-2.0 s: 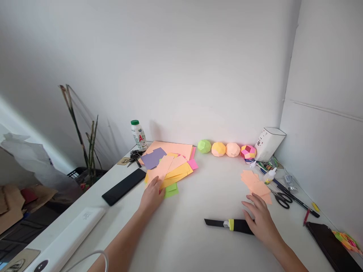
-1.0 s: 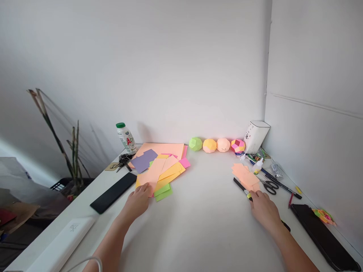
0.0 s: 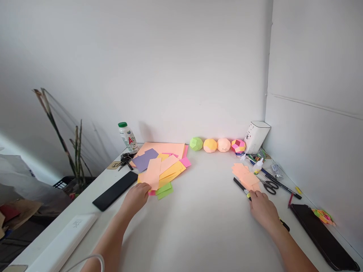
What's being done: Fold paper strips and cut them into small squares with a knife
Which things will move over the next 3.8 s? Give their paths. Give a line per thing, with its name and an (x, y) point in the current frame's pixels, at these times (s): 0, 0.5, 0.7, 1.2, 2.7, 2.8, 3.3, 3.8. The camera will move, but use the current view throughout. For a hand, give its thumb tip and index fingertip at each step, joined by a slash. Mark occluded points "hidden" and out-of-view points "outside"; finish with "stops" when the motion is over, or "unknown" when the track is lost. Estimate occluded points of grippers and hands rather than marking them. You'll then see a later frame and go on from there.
peach paper piece: (151, 175) (153, 178) (153, 178) (153, 174) (200, 234) (199, 234) (204, 233) (204, 235)
left hand: (146, 191)/(151, 194) (158, 193)/(158, 192) (157, 193)/(158, 195) (155, 187)/(155, 195) (205, 261)/(212, 246) (208, 266)/(211, 246) (202, 256)/(203, 243) (204, 262)/(201, 249)
right hand: (253, 200)/(250, 194) (253, 200)/(249, 194) (253, 201)/(250, 194) (253, 200)/(250, 194) (212, 229)/(203, 226) (211, 229)/(202, 226) (214, 223)/(207, 224) (215, 224)/(206, 226)

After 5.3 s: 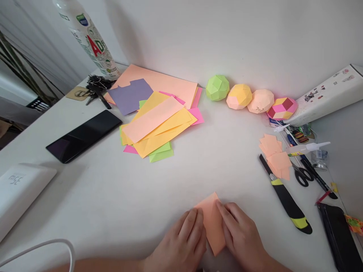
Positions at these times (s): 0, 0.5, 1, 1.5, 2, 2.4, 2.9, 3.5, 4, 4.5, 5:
peach paper piece: (212, 221) (212, 221) (211, 221) (212, 222) (214, 222) (214, 221) (218, 216) (221, 225) (221, 223) (221, 224) (217, 224)
left hand: (204, 248)/(204, 228) (203, 245)/(205, 226) (203, 246)/(206, 227) (204, 244)/(207, 227) (203, 235)/(205, 223) (221, 241)/(217, 211) (223, 247)/(217, 212) (219, 249)/(211, 214) (219, 250)/(211, 215) stops
right hand: (226, 217)/(213, 199) (225, 217)/(213, 202) (224, 213)/(213, 206) (224, 212)/(214, 209) (227, 214)/(216, 205) (224, 217)/(214, 203) (220, 225)/(218, 203) (239, 232)/(233, 208) (227, 238)/(223, 197) (245, 228)/(233, 204) (230, 239)/(223, 237)

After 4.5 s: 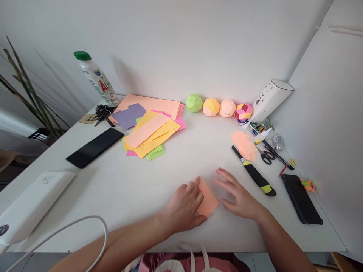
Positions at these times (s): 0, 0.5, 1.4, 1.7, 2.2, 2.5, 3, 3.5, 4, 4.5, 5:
peach paper piece: (206, 199) (202, 197) (200, 191) (197, 209) (198, 215) (205, 208) (200, 192) (203, 188) (201, 195) (199, 195) (197, 192)
left hand: (205, 216)/(197, 194) (205, 214)/(196, 195) (198, 196)/(198, 196) (200, 193)/(195, 198) (196, 195)/(195, 200) (190, 192)/(191, 198) (191, 199)/(197, 204) (194, 189)/(192, 192) (186, 186)/(195, 188) (189, 189)/(195, 193) (183, 201)/(187, 209)
right hand: (223, 196)/(212, 180) (212, 205)/(207, 205) (208, 194)/(199, 194) (207, 198)/(201, 190) (203, 195)/(201, 201) (213, 190)/(211, 197) (206, 205)/(199, 204) (219, 189)/(215, 191) (214, 205)/(208, 205) (205, 206)/(204, 211) (204, 189)/(202, 195)

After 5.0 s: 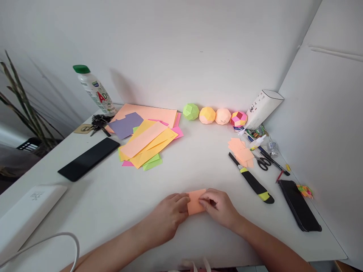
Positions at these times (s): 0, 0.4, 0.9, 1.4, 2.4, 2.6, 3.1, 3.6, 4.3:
left hand: (180, 213)/(185, 221) (178, 215)/(190, 218) (185, 204)/(196, 194) (187, 196)/(191, 203) (185, 206)/(192, 201) (186, 211)/(192, 205) (186, 212)/(192, 206) (186, 210)/(192, 204) (188, 213)/(189, 208)
right hand: (202, 199)/(201, 205) (201, 192)/(197, 197) (203, 190)/(196, 190) (203, 196)/(197, 192) (206, 193)/(198, 190) (205, 193)/(197, 191) (205, 192)/(197, 190) (205, 192)/(198, 191) (207, 197)/(200, 198)

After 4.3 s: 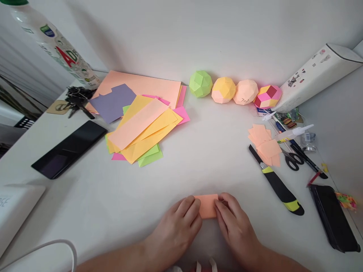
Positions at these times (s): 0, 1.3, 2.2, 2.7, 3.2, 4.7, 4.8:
left hand: (195, 221)/(197, 215) (196, 221)/(204, 209) (197, 221)/(205, 207) (197, 220)/(205, 206) (196, 219)/(204, 205) (199, 220)/(202, 217) (199, 220)/(201, 217)
right hand: (220, 208)/(212, 207) (218, 205)/(212, 204) (223, 207)/(213, 204) (223, 205)/(214, 203) (222, 203)/(215, 203) (220, 205)/(215, 186) (224, 203)/(219, 184)

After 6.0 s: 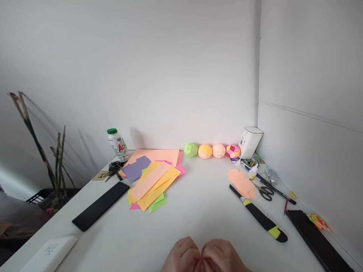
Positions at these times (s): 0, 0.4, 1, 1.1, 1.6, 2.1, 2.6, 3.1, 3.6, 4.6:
black and yellow utility knife: (256, 212) (256, 212) (256, 212) (256, 212) (256, 212) (256, 212) (256, 212) (256, 212) (256, 212) (238, 219)
peach paper piece: (201, 262) (202, 268) outside outside (201, 265) (200, 271) (210, 252) (202, 255) (203, 237) (191, 229)
right hand: (206, 261)/(207, 271) (206, 267)/outside (207, 270)/outside (206, 271)/outside (221, 249)/(222, 256) (208, 265)/outside (219, 246)/(224, 257) (210, 242)/(213, 256) (207, 229)/(204, 234) (245, 222)/(232, 212)

